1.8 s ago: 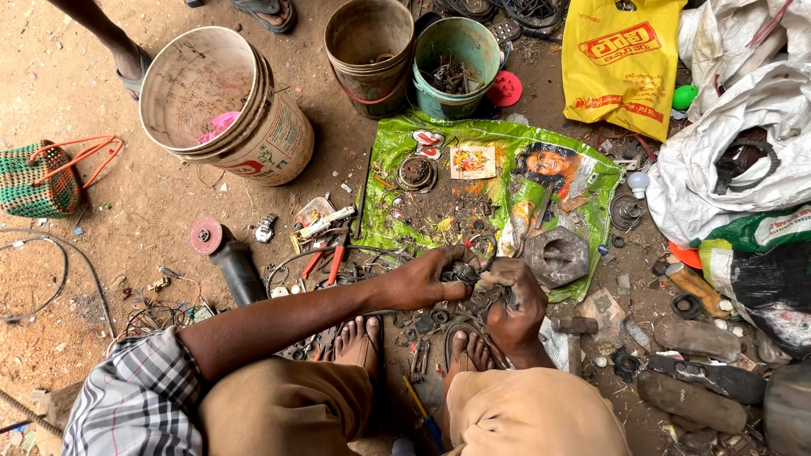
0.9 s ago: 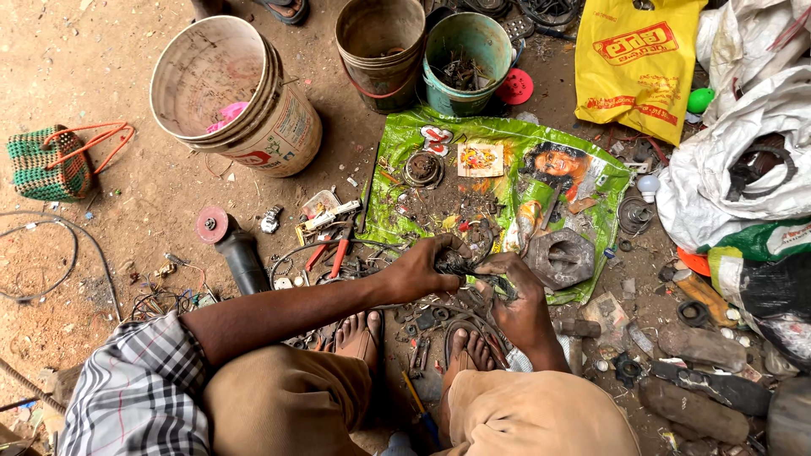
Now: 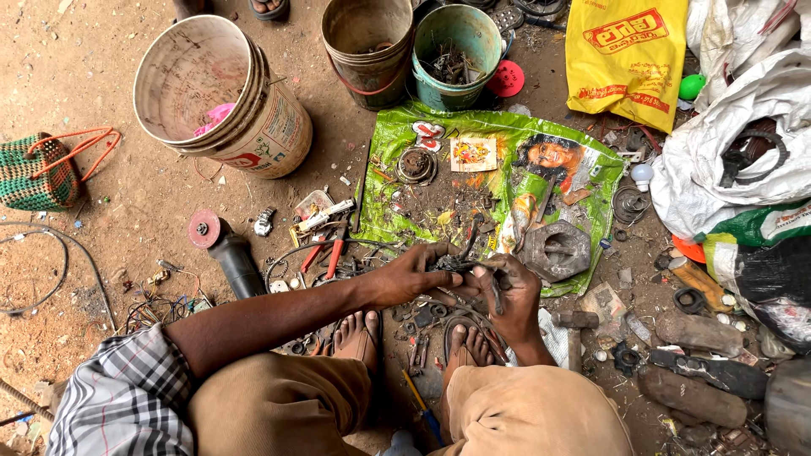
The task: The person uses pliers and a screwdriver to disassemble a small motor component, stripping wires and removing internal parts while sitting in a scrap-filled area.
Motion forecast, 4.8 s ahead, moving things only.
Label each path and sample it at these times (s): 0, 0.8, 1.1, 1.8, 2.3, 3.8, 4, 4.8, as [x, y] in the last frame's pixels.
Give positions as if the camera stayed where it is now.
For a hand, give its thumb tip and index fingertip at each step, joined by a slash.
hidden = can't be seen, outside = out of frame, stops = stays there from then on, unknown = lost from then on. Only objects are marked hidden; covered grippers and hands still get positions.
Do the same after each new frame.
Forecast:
small black motor component with cable and red connector: [452, 263] [389, 266] [393, 268] [404, 288] [405, 302] [352, 204] [380, 235] [426, 266]
large pliers with pink handles: hidden [510, 341] [506, 312] [560, 289] [502, 309] [532, 229] [559, 224] [515, 277]
left hand: [457, 279]/[471, 266] [394, 282]/[401, 258] [405, 294]/[407, 264] [409, 317]/[422, 287] [405, 336]/[417, 294] [314, 158]/[359, 181] [350, 172]/[395, 223] [438, 214]/[420, 269]
right hand: [480, 271]/[481, 269] [517, 328]/[523, 314] [511, 330]/[508, 308] [577, 316]/[563, 287] [544, 343]/[524, 290] [527, 267]/[514, 249] [571, 275]/[568, 241] [559, 290]/[565, 276]

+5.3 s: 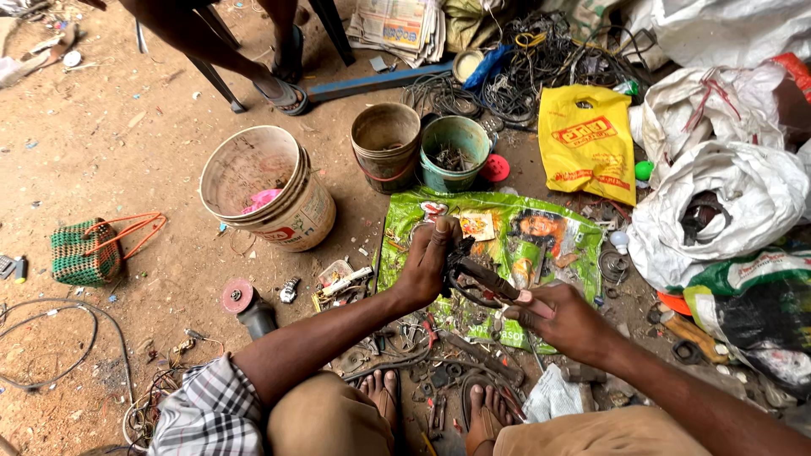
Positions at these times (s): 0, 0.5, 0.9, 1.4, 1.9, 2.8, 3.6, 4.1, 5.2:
small black motor component with cable and red connector: [455, 262] [404, 223] [431, 239] [476, 253] [473, 251] [453, 251] [464, 261] [482, 284] [509, 298]
large pliers with pink handles: [506, 291] [511, 297] [567, 287] [549, 268] [547, 288] [531, 329] [579, 301] [592, 310] [558, 341]
left hand: [444, 219]/[447, 251] [362, 180]/[390, 197] [414, 210]/[434, 225] [478, 274]/[490, 217] [480, 269]/[488, 241] [465, 273]/[475, 248] [471, 282]/[471, 250] [487, 312]/[493, 282] [518, 311]/[512, 282]
right hand: [510, 313]/[514, 313] [551, 320]/[543, 290] [592, 316]/[583, 303] [578, 308]/[565, 270] [544, 317]/[534, 306] [539, 353]/[545, 356] [592, 321]/[603, 324] [601, 338]/[589, 321] [559, 367]/[563, 344]

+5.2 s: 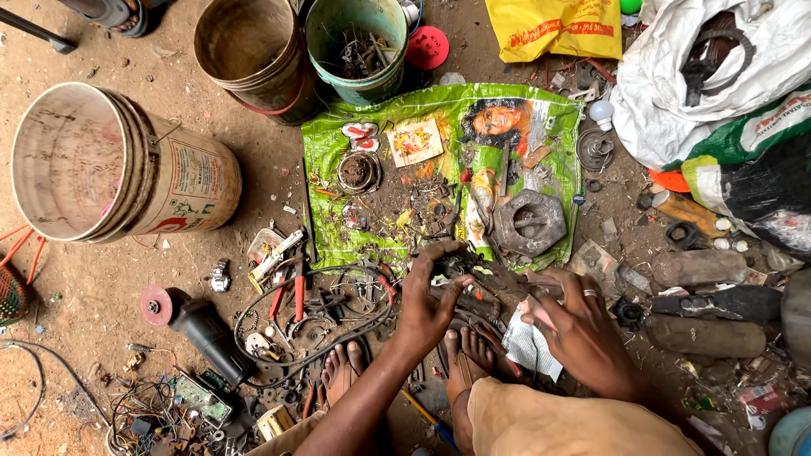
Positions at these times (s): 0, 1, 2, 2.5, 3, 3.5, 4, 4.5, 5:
small black motor component with cable and red connector: [454, 265] [461, 288] [436, 278] [421, 285] [462, 303] [487, 311] [472, 306] [410, 298] [480, 296]
large pliers with pink handles: [523, 298] [489, 339] [503, 332] [497, 341] [515, 363] stops
left hand: [468, 278]/[454, 241] [457, 269]/[466, 279] [407, 254]/[431, 269] [387, 269]/[407, 268] [423, 275]/[455, 293] [470, 289]/[474, 293] [487, 315]/[464, 279] [425, 302]/[422, 287] [456, 274]/[497, 289]
right hand: [531, 320]/[532, 293] [487, 356]/[475, 361] [505, 343]/[501, 345] [516, 365]/[512, 339] [471, 308]/[466, 290] [493, 301]/[496, 301] [506, 302]/[503, 306] [780, 263]/[768, 258] [679, 249]/[693, 247]

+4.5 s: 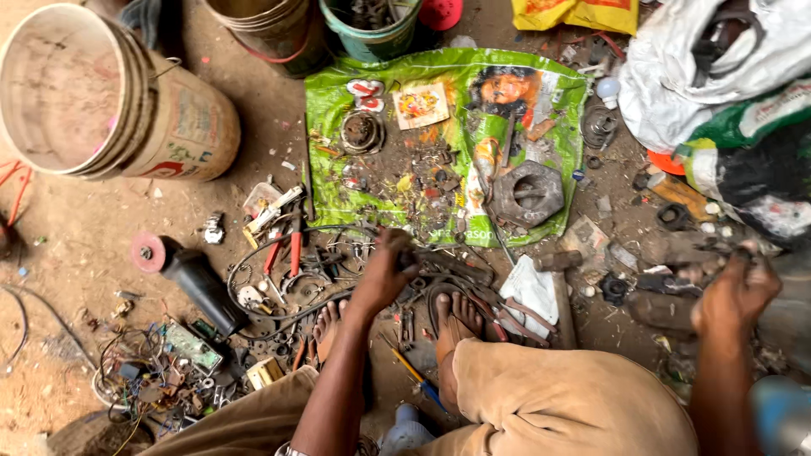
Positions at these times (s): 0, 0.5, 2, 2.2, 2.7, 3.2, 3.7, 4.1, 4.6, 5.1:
small black motor component with cable and red connector: [405, 258] [478, 258] [459, 298] [464, 310] [447, 303] [438, 286] [407, 267] [452, 305] [358, 256] [444, 299]
strip of black wire insulation: hidden hidden hidden hidden hidden hidden hidden [470, 308] outside hidden
left hand: [420, 263]/[418, 248] [458, 234]/[495, 252] [433, 280]/[458, 279] [455, 291]/[473, 297] [419, 287]/[478, 279] [420, 256]/[460, 259] [363, 253]/[422, 254] [421, 288]/[464, 283] [332, 240]/[372, 237] [399, 258]/[468, 280]
right hand: [758, 246]/[748, 241] [673, 223]/[686, 222] [516, 347]/[523, 342] [528, 271]/[518, 277] [545, 253]/[549, 273] [479, 343]/[504, 337] [575, 301]/[583, 259] [494, 337]/[467, 305] [517, 426]/[484, 414] [479, 345]/[478, 307]

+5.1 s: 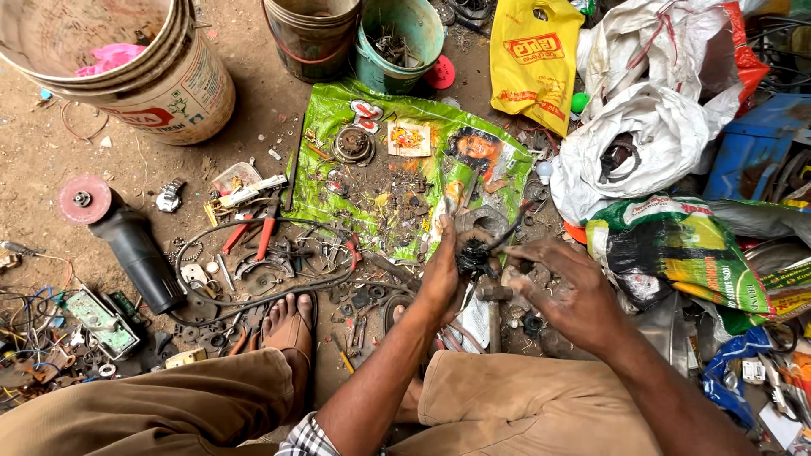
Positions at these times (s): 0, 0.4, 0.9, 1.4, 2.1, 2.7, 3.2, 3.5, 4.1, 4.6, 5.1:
small black motor component with cable and red connector: [473, 257] [489, 265] [504, 275] [492, 286] [486, 259] [512, 253] [480, 239] [460, 236] [453, 220] [489, 243] [488, 252]
left hand: [444, 218]/[494, 245] [462, 226]/[499, 252] [493, 243]/[487, 280] [518, 293]/[503, 301] [508, 267]/[498, 262] [529, 271]/[507, 238] [491, 260]/[478, 232] [475, 256]/[461, 231] [472, 234]/[460, 215] [511, 268]/[504, 228] [524, 291]/[506, 235]
right hand: [516, 281]/[516, 254] [515, 277]/[514, 268] [550, 253]/[555, 249] [792, 166]/[770, 177] [519, 275]/[512, 261] [546, 228]/[549, 231] [566, 188]/[564, 178] [547, 213]/[545, 199] [508, 248]/[510, 226] [523, 267]/[522, 235] [520, 283]/[510, 250]

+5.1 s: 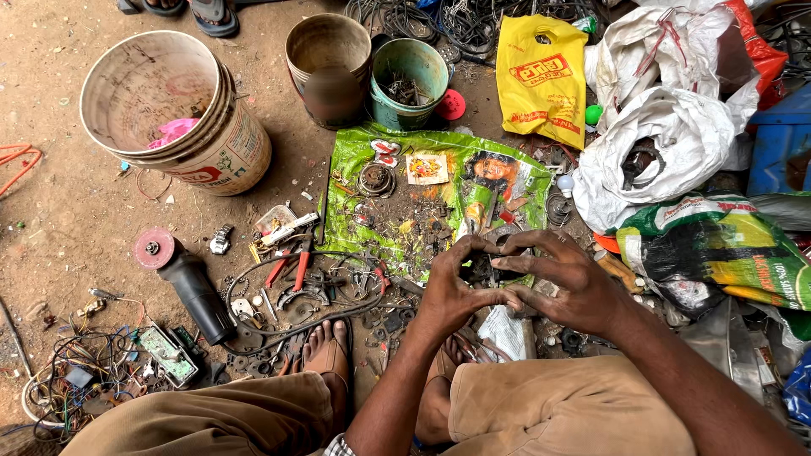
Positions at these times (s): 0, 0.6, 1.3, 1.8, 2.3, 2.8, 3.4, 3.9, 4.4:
small black motor component with cable and red connector: [482, 269] [490, 266] [510, 273] [530, 276] [495, 253] [502, 255] [509, 271] [486, 267] [504, 310]
left hand: [519, 304]/[498, 252] [509, 276]/[494, 257] [523, 298]/[518, 275] [521, 304]/[528, 251] [488, 265]/[508, 239] [495, 270]/[502, 245] [509, 294]/[510, 255] [482, 270]/[490, 253] [509, 333]/[510, 285]
right hand: [515, 297]/[499, 265] [521, 270]/[525, 256] [542, 250]/[544, 236] [569, 234]/[576, 225] [586, 234]/[579, 209] [524, 265]/[516, 241] [594, 223]/[586, 212] [592, 242]/[577, 231] [565, 257]/[537, 246]

